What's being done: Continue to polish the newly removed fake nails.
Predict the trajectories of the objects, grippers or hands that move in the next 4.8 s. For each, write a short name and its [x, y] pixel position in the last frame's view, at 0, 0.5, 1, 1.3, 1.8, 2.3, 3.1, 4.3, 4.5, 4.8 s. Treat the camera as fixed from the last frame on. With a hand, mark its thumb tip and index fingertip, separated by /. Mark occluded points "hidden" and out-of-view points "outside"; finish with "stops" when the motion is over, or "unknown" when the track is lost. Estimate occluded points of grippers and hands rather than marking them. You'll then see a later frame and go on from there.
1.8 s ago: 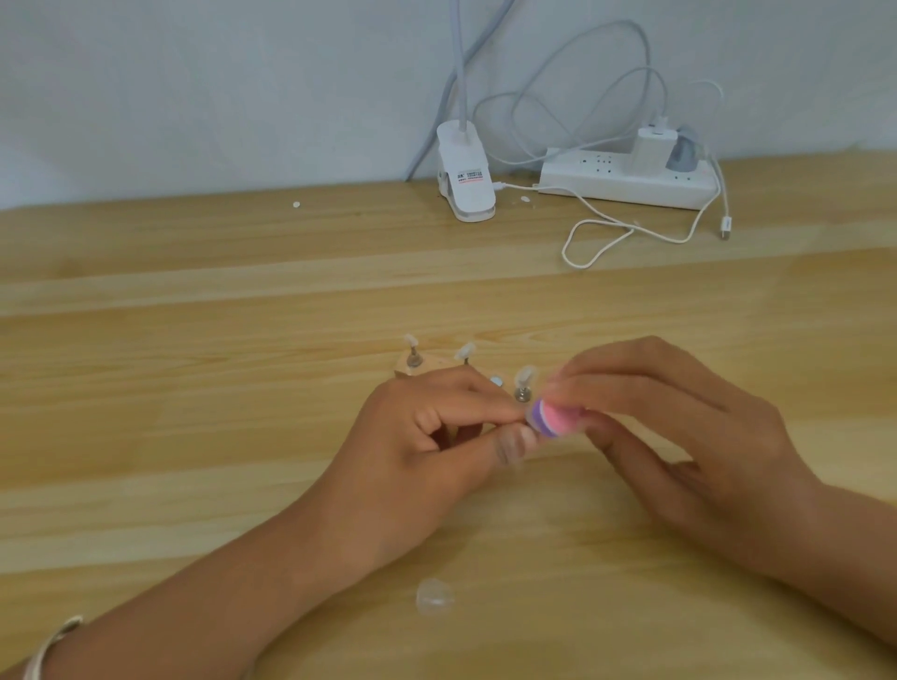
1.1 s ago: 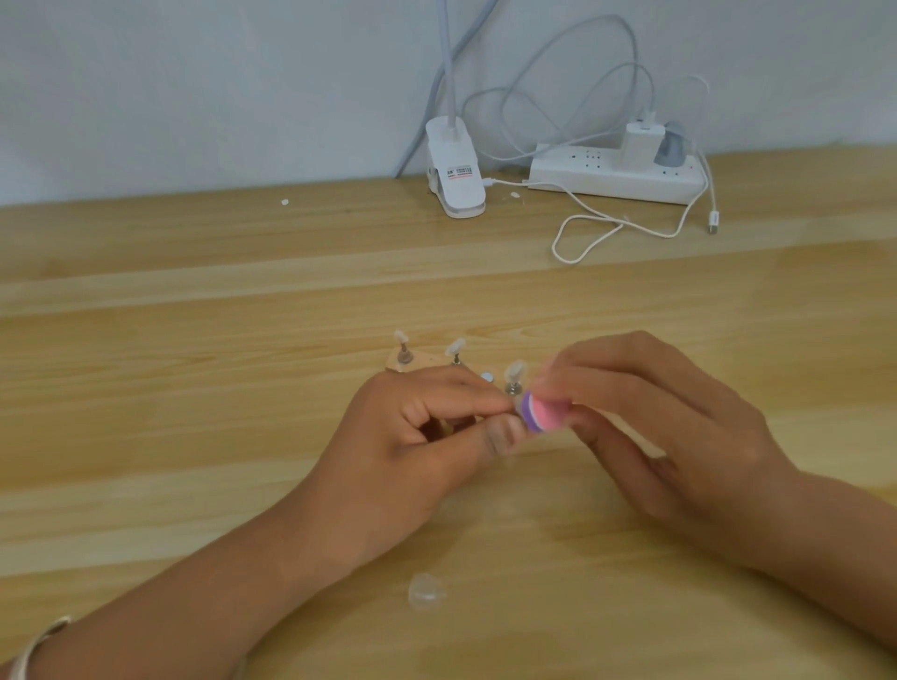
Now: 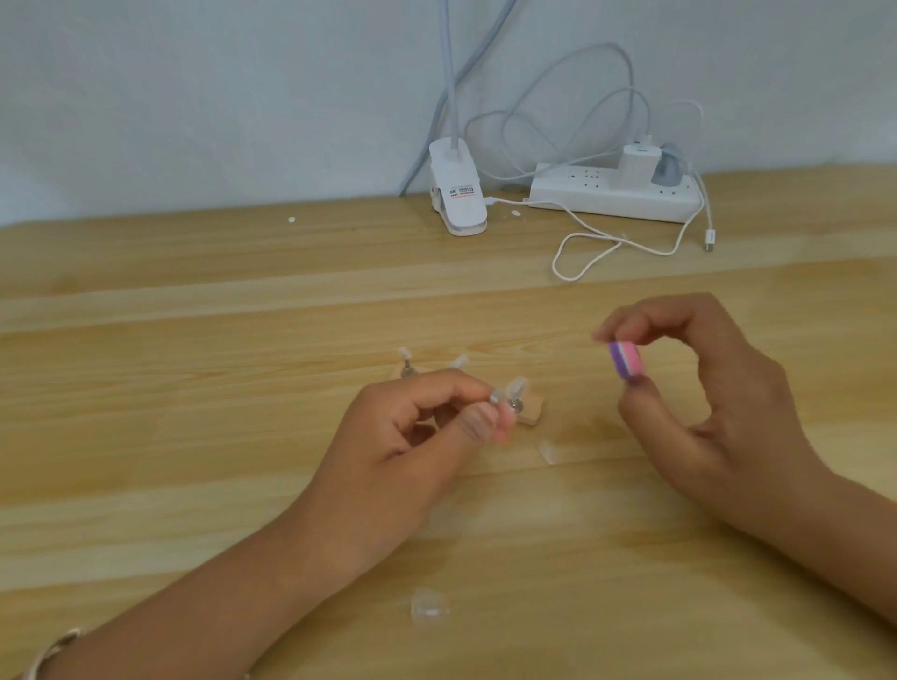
pink and purple nail buffer: [626, 360] [606, 466] [631, 426] [628, 431] [616, 439] [618, 440] [534, 462] [594, 480] [564, 485] [595, 458]
small metal nail stand: [495, 401] [514, 418] [521, 431] [526, 441] [530, 455] [528, 472] hidden [506, 413] [501, 408] [500, 408]
clear fake nail: [548, 451] [541, 443] [534, 435] [533, 442] [535, 455] [534, 473] hidden [503, 484] stops
left hand: [496, 412]/[521, 425] [512, 435]/[529, 436] [517, 439]/[538, 429] [520, 444]/[537, 444] [533, 459]/[553, 449] [532, 473]/[552, 469] [531, 457]/[551, 445] [502, 428]/[529, 425] [502, 419]/[521, 418] [497, 421]/[517, 417]
right hand: [637, 366]/[614, 344] [551, 452]/[554, 454] [540, 426]/[530, 435] [542, 434]/[535, 448] [536, 449]/[536, 461] [523, 458]/[543, 449] [559, 441]/[522, 415] [596, 484]/[553, 470] [514, 488]/[507, 481] [536, 444]/[525, 452]

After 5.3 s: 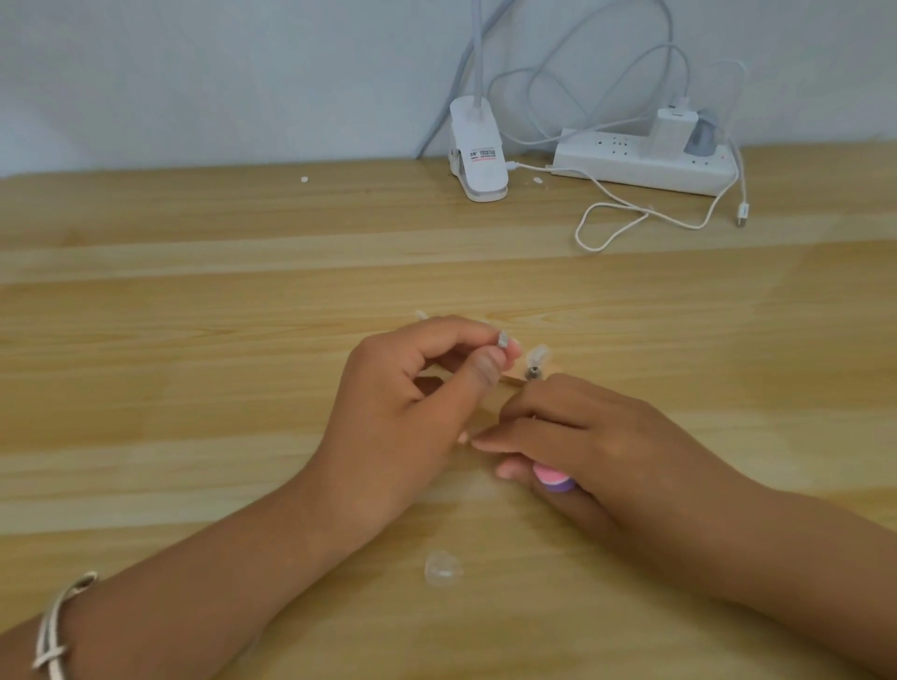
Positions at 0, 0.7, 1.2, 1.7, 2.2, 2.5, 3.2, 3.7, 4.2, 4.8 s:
pink and purple nail buffer: [554, 477] [635, 390] [637, 393] [632, 398] [652, 372] [644, 360] [552, 296] [588, 329] [696, 342] [667, 359]
small metal nail stand: [503, 341] [535, 379] [544, 394] [547, 413] [553, 391] [536, 360] [506, 355] stops
clear fake nail: [532, 424] [548, 383] [551, 395] [555, 412] [562, 390] [542, 353] [505, 335] stops
metal stand with clear fake nail: [535, 363] [535, 363] [535, 363] [535, 363] [535, 363] [535, 363] [535, 363] [540, 351] [574, 361] [561, 392]
left hand: [500, 352]/[523, 351] [520, 372]/[545, 371] [531, 390]/[553, 392] [543, 405]/[563, 406] [554, 390]/[572, 389] [544, 368]/[547, 351] [440, 326]/[424, 294] [451, 353]/[436, 327] [564, 415]/[562, 344] [561, 403]/[572, 416]
right hand: [513, 457]/[483, 446] [563, 377]/[556, 391] [552, 382]/[557, 405] [580, 406]/[562, 415] [569, 369]/[570, 378] [547, 378]/[531, 351] [488, 332]/[507, 329] [511, 384]/[534, 362] [578, 402]/[558, 353] [636, 405]/[621, 355]

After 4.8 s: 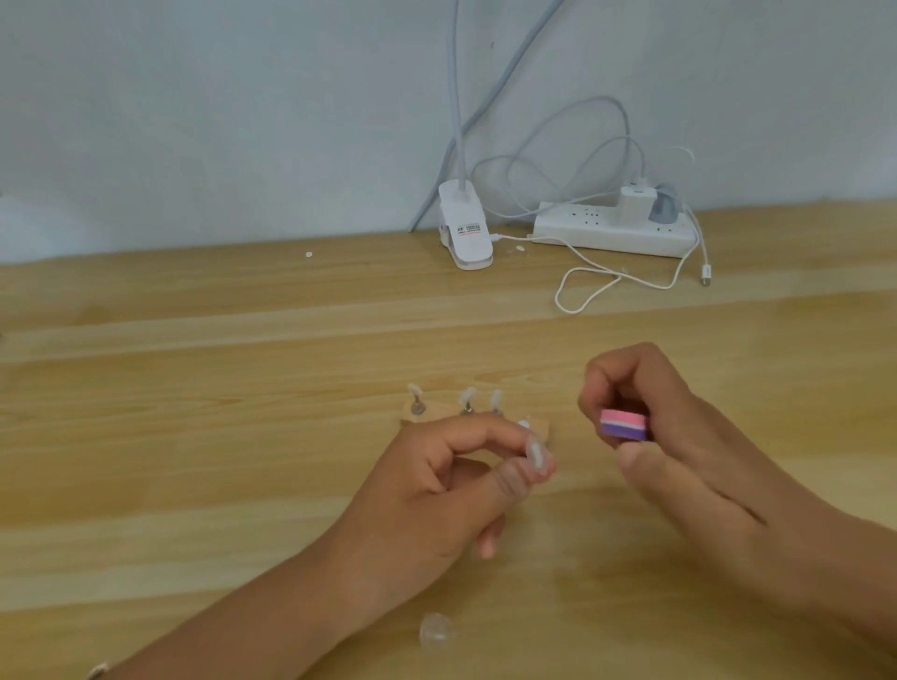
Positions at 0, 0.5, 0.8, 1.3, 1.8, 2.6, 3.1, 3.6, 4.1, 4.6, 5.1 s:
pink and purple nail buffer: [624, 425] [573, 442] [555, 473] [559, 467] [549, 495] [566, 458] [557, 476] [548, 490] [588, 422] [565, 462] [558, 486]
metal stand with clear fake nail: [535, 456] [537, 465] hidden hidden hidden [540, 475] [537, 467] [534, 460] [536, 453] [538, 461] [541, 464]
left hand: [538, 465]/[549, 477] [532, 475]/[543, 471] [543, 487]/[555, 469] [546, 491]/[562, 479] [547, 499]/[566, 482] [542, 483]/[561, 474] [535, 482]/[557, 466] [531, 474]/[555, 461] [528, 465]/[551, 476] [539, 471]/[572, 475] [545, 477]/[580, 486]
right hand: [598, 467]/[587, 420] [576, 462]/[567, 424] [572, 473]/[546, 457] [584, 465]/[558, 457] [580, 472]/[552, 474] [594, 457]/[568, 445] [586, 459]/[562, 460] [574, 475]/[556, 465] [611, 431]/[600, 408] [593, 459]/[578, 452] [590, 467]/[570, 459]

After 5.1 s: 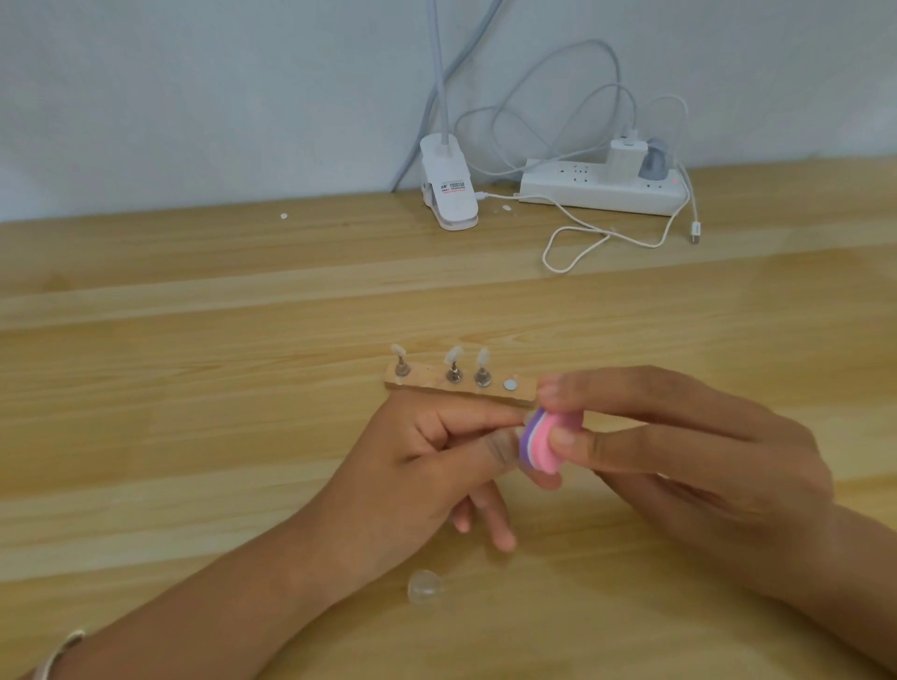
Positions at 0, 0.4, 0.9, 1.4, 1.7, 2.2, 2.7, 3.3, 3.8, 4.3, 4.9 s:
pink and purple nail buffer: [547, 440] [574, 394] [531, 469] [559, 410] [551, 421] [522, 473] [550, 418] [531, 454] [536, 418] [548, 407] [539, 424]
metal stand with clear fake nail: [529, 418] [531, 421] [515, 422] [514, 424] [507, 411] hidden hidden hidden hidden [523, 426] hidden
left hand: [533, 432]/[568, 440] [523, 424]/[546, 465] [514, 422]/[517, 475] [506, 417]/[495, 476] [502, 412]/[489, 466] [514, 425]/[532, 475] [530, 427]/[526, 480] [537, 436]/[553, 469] [526, 437]/[550, 435] [522, 440]/[542, 425] [525, 442]/[543, 427]
right hand: [578, 421]/[559, 412] [603, 394]/[585, 388] [562, 442]/[538, 429] [588, 402]/[557, 399] [582, 409]/[556, 406] [557, 442]/[505, 433] [585, 399]/[544, 399] [569, 427]/[538, 410] [584, 410]/[544, 400] [595, 407]/[545, 400] [583, 413]/[538, 395]

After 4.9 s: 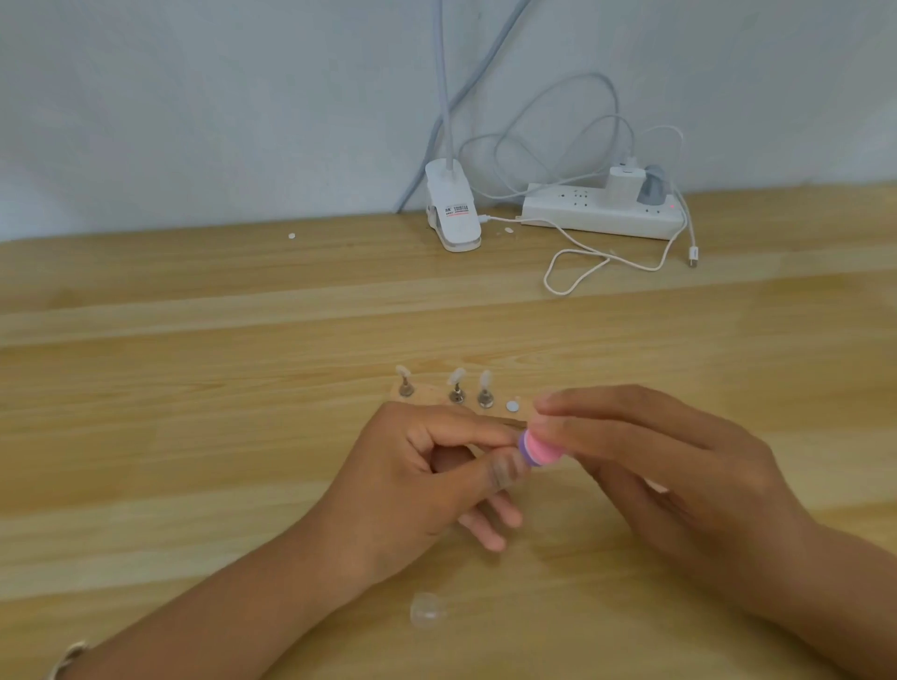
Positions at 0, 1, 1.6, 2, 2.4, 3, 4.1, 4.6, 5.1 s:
pink and purple nail buffer: [541, 447] [528, 460] [542, 447] [537, 455] [513, 486] [538, 465] [537, 462] [523, 482] [530, 459]
left hand: [528, 466]/[545, 451] [536, 459]/[546, 457] [527, 460]/[544, 449] [526, 453]/[545, 449] [517, 452]/[543, 440] [513, 442]/[536, 444] [524, 444]/[545, 483] [515, 434]/[501, 496] [505, 429]/[490, 495]
right hand: [584, 437]/[540, 418] [578, 431]/[531, 423] [582, 424]/[539, 419] [574, 436]/[532, 426] [549, 465]/[515, 454] [570, 436]/[535, 426] [572, 430]/[538, 426] [556, 446]/[524, 430] [561, 435]/[533, 417]

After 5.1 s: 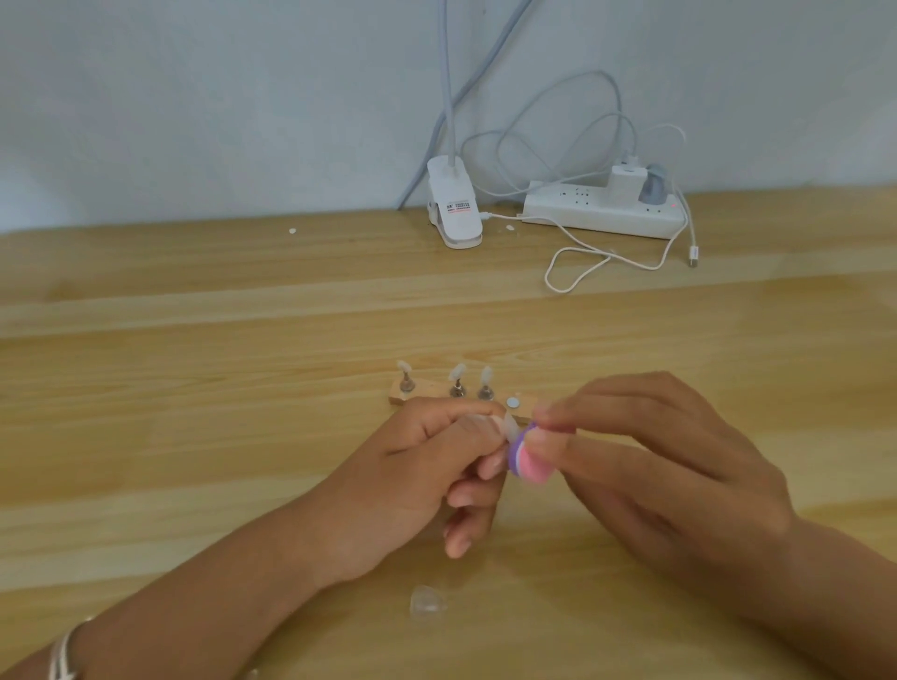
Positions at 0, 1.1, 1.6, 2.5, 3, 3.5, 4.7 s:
pink and purple nail buffer: [531, 454] [538, 460] [537, 460] [539, 467] [557, 439] [547, 452] [555, 444]
left hand: [506, 424]/[492, 490] [517, 433]/[507, 491] [509, 413]/[504, 474] [538, 456]/[545, 490] [531, 451]/[535, 496] [529, 449]/[543, 484] [531, 461]/[549, 469]
right hand: [562, 430]/[535, 412] [563, 441]/[524, 413] [575, 436]/[528, 422] [569, 435]/[536, 417] [577, 428]/[547, 406] [577, 433]/[537, 416] [587, 427]/[549, 412]

